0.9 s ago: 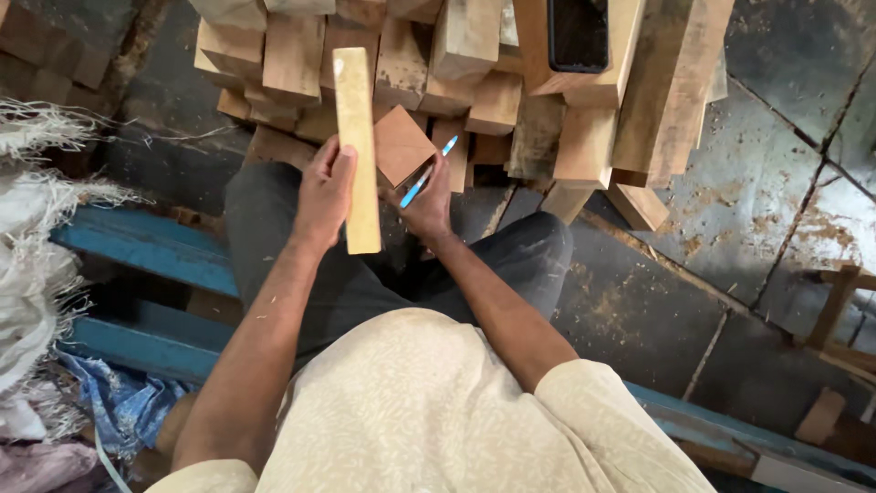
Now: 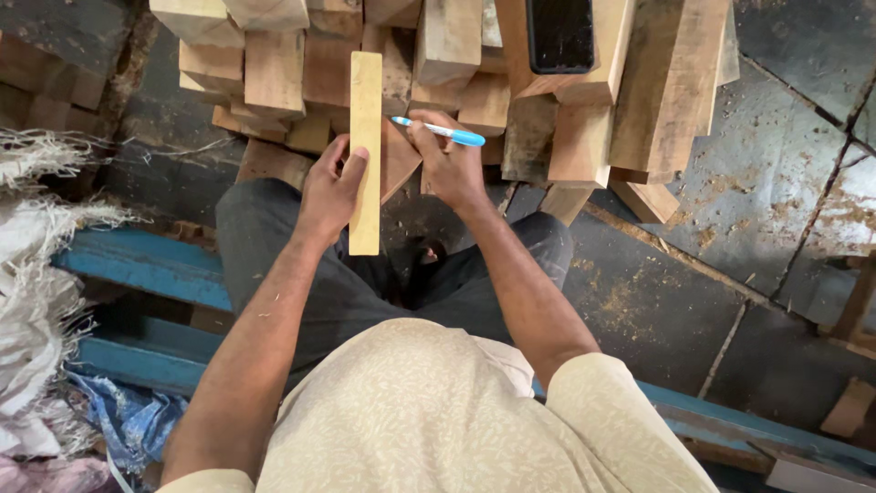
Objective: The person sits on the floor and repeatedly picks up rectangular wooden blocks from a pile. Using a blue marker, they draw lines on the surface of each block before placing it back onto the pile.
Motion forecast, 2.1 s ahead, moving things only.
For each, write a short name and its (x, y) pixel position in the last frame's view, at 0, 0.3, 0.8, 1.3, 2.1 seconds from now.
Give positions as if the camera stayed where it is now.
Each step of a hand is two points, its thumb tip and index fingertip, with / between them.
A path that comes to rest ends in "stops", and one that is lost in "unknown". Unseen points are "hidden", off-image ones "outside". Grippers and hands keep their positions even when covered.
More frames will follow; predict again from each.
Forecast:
yellow wooden straightedge: (365, 153) (368, 153) (367, 153) (369, 152) (261, 205)
blue marker: (439, 131) (428, 131) (423, 141) (424, 117) (418, 182)
left hand: (363, 150)/(368, 142) (367, 151)/(371, 142) (365, 150)/(369, 142) (368, 149)/(368, 140) (251, 203)/(267, 191)
right hand: (416, 126)/(412, 116) (403, 130)/(404, 119) (399, 142)/(399, 137) (399, 134)/(402, 145) (374, 202)/(426, 161)

